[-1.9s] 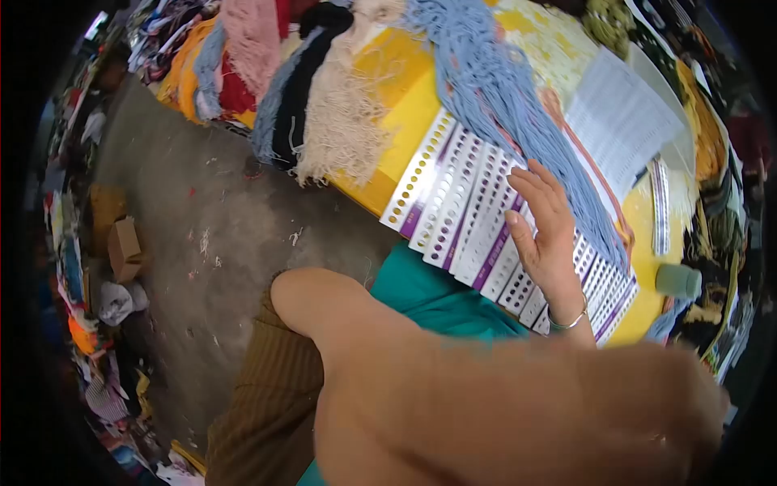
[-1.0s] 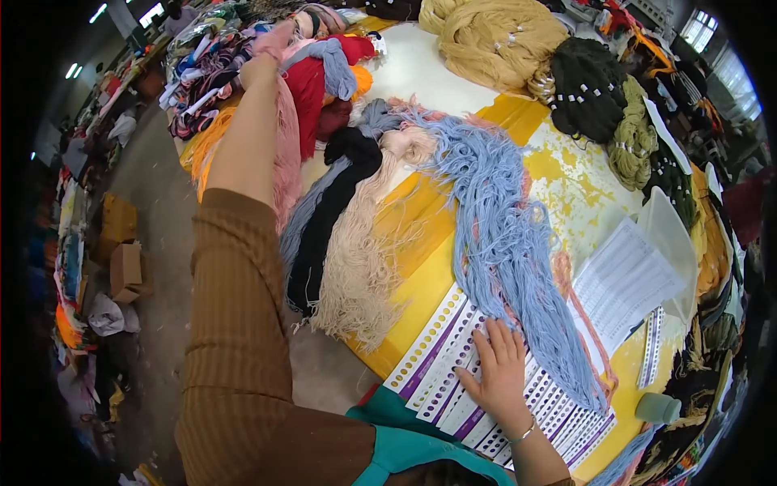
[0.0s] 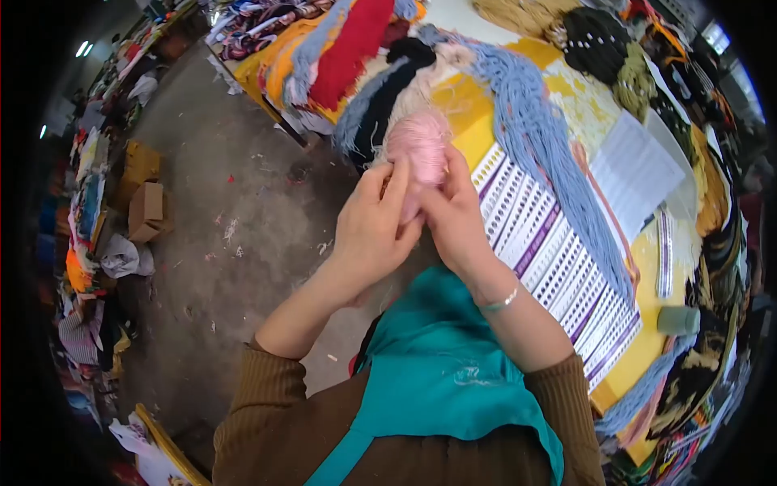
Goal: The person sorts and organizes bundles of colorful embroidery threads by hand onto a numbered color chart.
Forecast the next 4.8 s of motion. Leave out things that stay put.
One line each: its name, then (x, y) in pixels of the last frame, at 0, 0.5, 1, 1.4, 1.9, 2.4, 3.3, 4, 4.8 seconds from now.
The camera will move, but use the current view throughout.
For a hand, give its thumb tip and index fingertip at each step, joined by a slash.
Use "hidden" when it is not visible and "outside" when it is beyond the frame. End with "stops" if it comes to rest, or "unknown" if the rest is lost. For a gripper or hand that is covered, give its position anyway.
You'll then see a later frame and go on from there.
large pink thread skein: (418, 152) (425, 219) (379, 226) (370, 248) (356, 260) (347, 248) (366, 249) (428, 246) (436, 237)
left hand: (404, 202)/(407, 165) (403, 212)/(423, 185) (364, 212)/(374, 203) (348, 257)/(357, 244) (366, 269)/(376, 262) (338, 310)/(360, 296) (354, 256)/(401, 208) (423, 207)/(463, 216) (440, 215)/(467, 207)
right hand: (420, 184)/(431, 143) (438, 243)/(447, 206) (425, 254)/(431, 240) (408, 229)/(401, 215) (381, 280)/(377, 244) (400, 246)/(398, 234) (389, 265)/(393, 268) (453, 244)/(448, 246) (467, 229)/(463, 227)

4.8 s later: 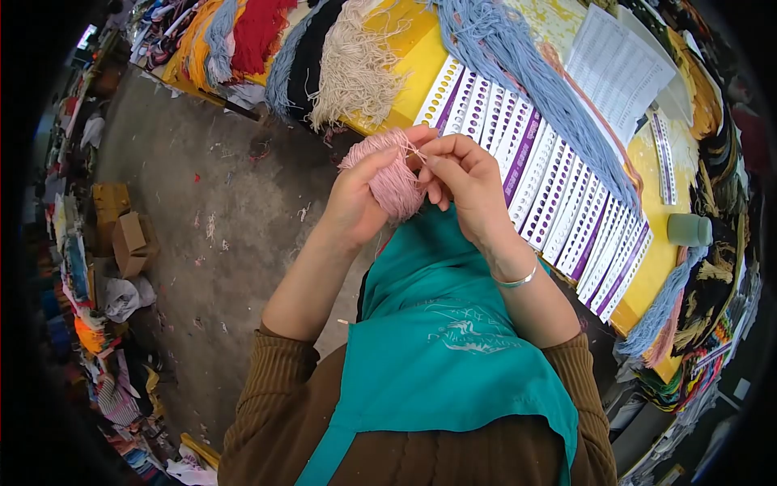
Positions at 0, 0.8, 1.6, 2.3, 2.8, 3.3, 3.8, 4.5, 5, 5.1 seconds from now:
large pink thread skein: (391, 176) (384, 175) (369, 164) (332, 171) (270, 191) (206, 157) (384, 48) (391, 78) (397, 86) (397, 88)
thin bunch of pink threads: hidden hidden hidden (379, 179) (573, 116) (607, 125) (555, 121) (567, 130) stops
left hand: (390, 148)/(424, 132) (391, 150)/(411, 134) (384, 158)/(397, 133) (325, 159)/(334, 165) (160, 197)/(159, 208) (201, 93)/(235, 50) (439, 44)/(441, 53) (459, 44)/(457, 48) (455, 40)/(456, 51) (452, 41)/(449, 52)
right hand: (429, 158)/(424, 156) (413, 155)/(413, 158) (415, 152)/(414, 152) (397, 186)/(399, 191) (736, 111)/(737, 119) (608, 53)/(597, 33) (445, 58)/(440, 45) (461, 54)/(461, 49) (464, 51)/(465, 52) (467, 53)/(468, 56)

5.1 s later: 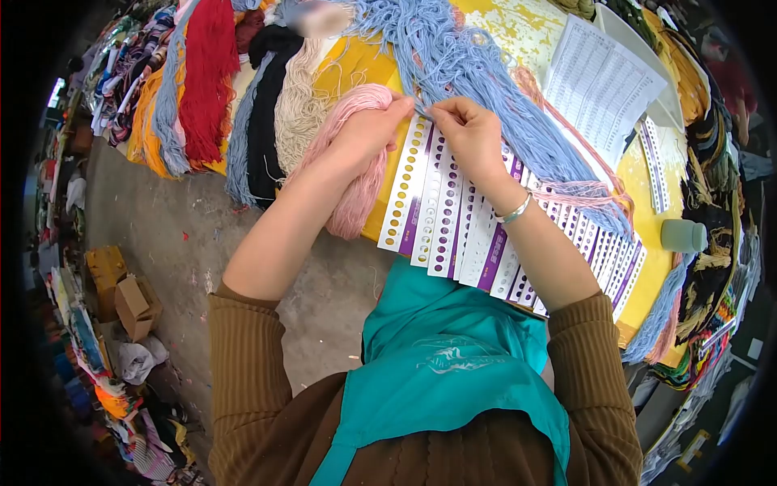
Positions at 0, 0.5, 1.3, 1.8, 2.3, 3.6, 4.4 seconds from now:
large pink thread skein: (362, 170) (363, 165) (355, 163) (359, 165) (295, 147) (302, 243) (320, 244)
thin bunch of pink threads: (552, 193) (548, 190) (541, 181) (544, 181) (367, 77) (348, 62) (348, 62)
left hand: (414, 103)/(413, 112) (416, 113)/(419, 112) (401, 108)/(400, 115) (421, 116)/(420, 126) (316, 32)/(291, 41) (278, 179)/(329, 156) (307, 199)/(342, 164)
right hand: (434, 114)/(435, 115) (434, 118)/(436, 117) (423, 120)/(435, 114) (423, 110)/(431, 110) (427, 123)/(437, 108) (354, 185)/(345, 189) (339, 217)/(337, 206)

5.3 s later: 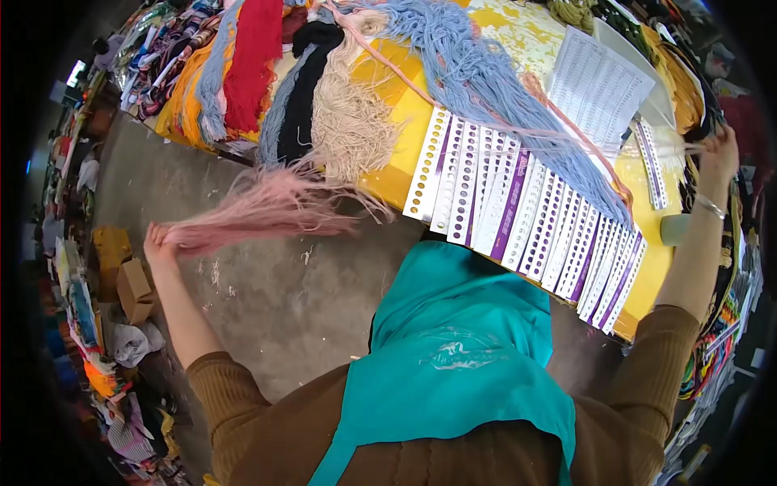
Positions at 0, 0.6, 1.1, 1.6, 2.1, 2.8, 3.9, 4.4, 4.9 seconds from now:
large pink thread skein: (255, 213) (358, 116) (373, 116) (381, 118) (389, 110) (379, 114) (382, 112) (379, 113) (376, 118)
thin bunch of pink threads: (607, 143) (568, 152) (561, 158) (564, 158) (562, 158) (562, 159) (564, 163) stops
left hand: (151, 219)/(152, 226) (442, 110)/(448, 108) (445, 110)/(444, 117) (458, 125)/(455, 125) (461, 113)/(460, 115) (442, 119)/(441, 127) (442, 116)/(436, 120) (437, 119)/(436, 129) (440, 118)/(442, 130)
right hand: (725, 121)/(721, 126) (463, 127)/(449, 97) (476, 106)/(473, 108) (478, 113)/(475, 114) (470, 119)/(472, 116) (464, 120)/(467, 117) (464, 123)/(466, 118) (464, 125)/(468, 118) (454, 134)/(468, 116)

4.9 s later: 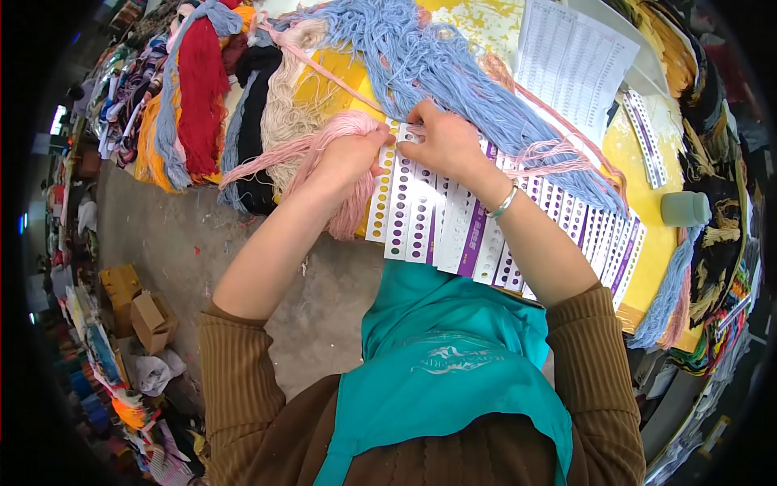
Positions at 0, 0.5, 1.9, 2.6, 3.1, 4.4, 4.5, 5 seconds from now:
large pink thread skein: (318, 146) (316, 149) (349, 164) (333, 133) (329, 178) (289, 241) (296, 249) (329, 249)
thin bunch of pink threads: (540, 158) (539, 158) (535, 153) (538, 155) (521, 155) (322, 73) stops
left hand: (386, 132)/(392, 142) (385, 127)/(391, 125) (384, 113)/(388, 105) (405, 128)/(409, 133) (358, 104)/(364, 114) (263, 193)/(318, 159) (265, 196)/(316, 162) (306, 202)/(354, 173)
right hand: (403, 147)/(419, 122) (403, 144)/(420, 111) (401, 141)/(416, 117) (402, 119)/(418, 115) (399, 126)/(421, 117) (307, 198)/(310, 198) (333, 195)/(332, 195) (341, 219)/(340, 214)

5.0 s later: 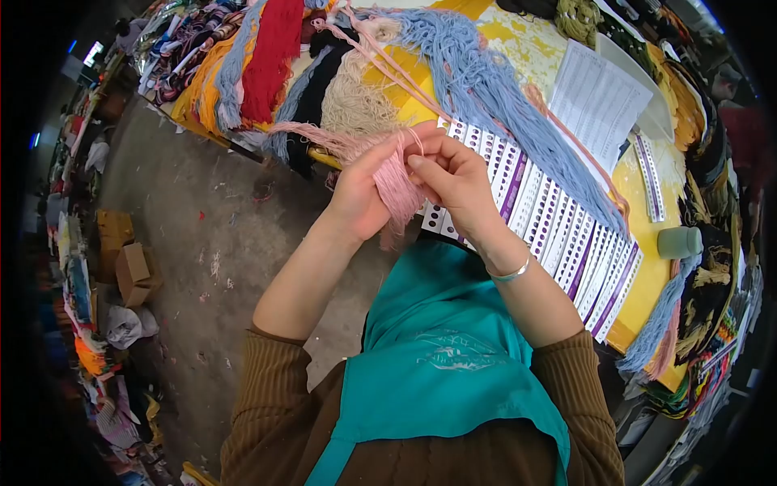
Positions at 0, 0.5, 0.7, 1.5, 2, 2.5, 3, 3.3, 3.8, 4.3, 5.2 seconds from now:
large pink thread skein: (395, 185) (397, 189) (396, 186) (316, 187) (224, 228) (358, 138) (392, 114) (384, 121) (388, 123) (385, 120) (413, 157)
thin bunch of pink threads: hidden hidden hidden (467, 101) (706, 209) (608, 185) (567, 179) (566, 185) (570, 184) (566, 180) (573, 177)
left hand: (392, 135)/(430, 130) (396, 146)/(432, 139) (391, 142)/(426, 135) (220, 145)/(230, 154) (130, 197)/(130, 203) (377, 84)/(393, 73) (469, 118)/(467, 125) (459, 109)/(461, 123) (473, 127)/(474, 129) (452, 125)/(452, 128) (472, 107)/(467, 116)
right hand: (415, 159)/(413, 157) (424, 159)/(426, 162) (430, 156)/(432, 157) (573, 84)/(564, 79) (756, 187)/(757, 175) (520, 130)/(511, 97) (475, 136)/(476, 118) (487, 123)/(487, 126) (485, 127)/(487, 129) (479, 130)/(482, 130) (477, 118)/(481, 123)

